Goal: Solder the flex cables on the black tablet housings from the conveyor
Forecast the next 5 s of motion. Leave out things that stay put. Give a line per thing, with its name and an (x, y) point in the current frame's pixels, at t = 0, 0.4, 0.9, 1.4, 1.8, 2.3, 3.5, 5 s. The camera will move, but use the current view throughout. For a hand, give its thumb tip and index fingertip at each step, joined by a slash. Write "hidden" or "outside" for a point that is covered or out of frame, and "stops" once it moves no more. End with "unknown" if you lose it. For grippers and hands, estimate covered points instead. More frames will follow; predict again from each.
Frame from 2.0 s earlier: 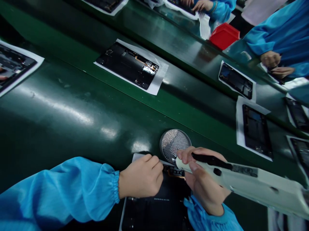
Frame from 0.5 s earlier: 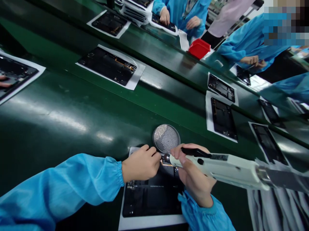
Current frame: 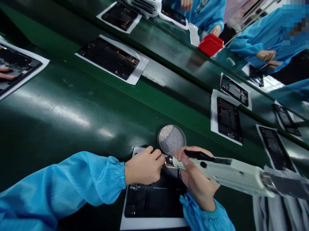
white electric screwdriver: (227, 173) (225, 171) (225, 173) (233, 164) (228, 163) (227, 162) (222, 173) (301, 187)
black tablet housing on white sheet: (155, 191) (155, 191) (155, 191) (155, 191) (155, 191) (155, 191) (155, 191) (164, 190)
left hand: (162, 166)/(156, 164) (162, 166)/(156, 165) (163, 166)/(156, 165) (162, 169)/(165, 160) (164, 172)/(163, 162) (163, 170)/(163, 162) (163, 168)/(160, 164) (157, 158)/(157, 155)
right hand: (183, 156)/(188, 150) (184, 157)/(188, 150) (180, 157)/(185, 153) (195, 152)/(203, 145) (188, 150)/(194, 144) (187, 152)/(193, 145) (182, 160)/(186, 151) (245, 159)/(259, 156)

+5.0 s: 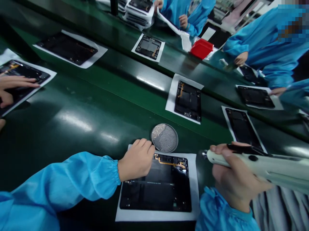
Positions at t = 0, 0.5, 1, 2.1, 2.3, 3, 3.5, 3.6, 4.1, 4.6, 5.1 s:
white electric screwdriver: (268, 169) (280, 164) (289, 161) outside (279, 177) (201, 146) (199, 146) (199, 147) (225, 177) (219, 188) (211, 184)
black tablet housing on white sheet: (155, 183) (156, 160) (132, 77) (119, 74) stops
black tablet housing on white sheet: (188, 101) (188, 101) (188, 101) (166, 198) (160, 196) (153, 198) stops
left hand: (151, 155)/(151, 153) (139, 126)/(143, 126) (154, 97)/(152, 92) (144, 171)/(151, 168) (138, 162)/(143, 161) (151, 165)/(147, 168) (151, 165)/(148, 168) (152, 165)/(148, 168) (158, 167)/(155, 169) (160, 171)/(156, 170) (158, 176)/(153, 174)

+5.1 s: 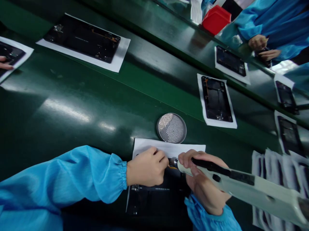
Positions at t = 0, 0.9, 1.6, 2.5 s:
white electric screwdriver: (237, 185) (242, 191) (222, 136) (262, 174)
left hand: (165, 168)/(159, 167) (164, 169)/(160, 164) (164, 166)/(163, 161) (162, 167)/(158, 165)
right hand: (190, 165)/(196, 157) (194, 165)/(202, 158) (187, 130)/(193, 122) (206, 154)/(213, 144)

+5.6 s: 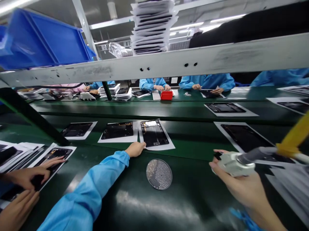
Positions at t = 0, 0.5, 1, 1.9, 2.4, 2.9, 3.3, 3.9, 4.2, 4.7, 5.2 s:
white electric screwdriver: (234, 164) (303, 175) (241, 173) (169, 170) (168, 170) (168, 170) (169, 170) (169, 170) (176, 179) (180, 190) (176, 190)
black tablet housing on white sheet: (154, 133) (161, 137) outside outside stops
left hand: (147, 146)/(146, 147) (156, 142)/(156, 141) (141, 215)/(148, 215) (153, 205)/(152, 213) (153, 205)/(152, 212) (153, 205)/(151, 212) (153, 205)/(151, 212) (153, 207)/(151, 213) (150, 213)/(150, 216) (164, 211)/(162, 212) (165, 221)/(161, 220)
right hand: (211, 163)/(215, 153) (253, 163)/(263, 157) unknown

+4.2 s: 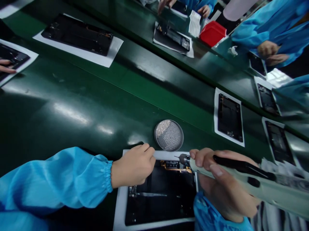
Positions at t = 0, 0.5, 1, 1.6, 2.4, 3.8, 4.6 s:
white electric screwdriver: (261, 186) (245, 193) (235, 189) (229, 186) (242, 188) (221, 160) (208, 180)
left hand: (147, 164)/(147, 165) (162, 165)/(158, 164) (161, 172)/(156, 168) (161, 172)/(156, 170) (161, 174)/(161, 166) (161, 179)/(164, 165) (162, 175)/(163, 165)
right hand: (210, 164)/(221, 156) (193, 167)/(200, 161) (187, 168)/(194, 162) (184, 166)/(189, 159) (191, 163)/(199, 156) (186, 149)/(194, 141) (183, 169)/(189, 161)

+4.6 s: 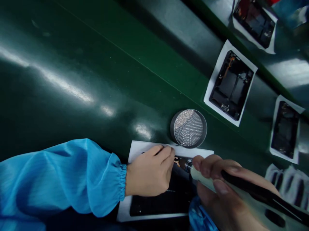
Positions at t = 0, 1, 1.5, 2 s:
white electric screwdriver: (261, 209) (280, 220) (271, 218) (268, 215)
right hand: (210, 177)/(226, 173) (265, 192)/(239, 201) (238, 187)/(220, 196) (218, 180)/(212, 188)

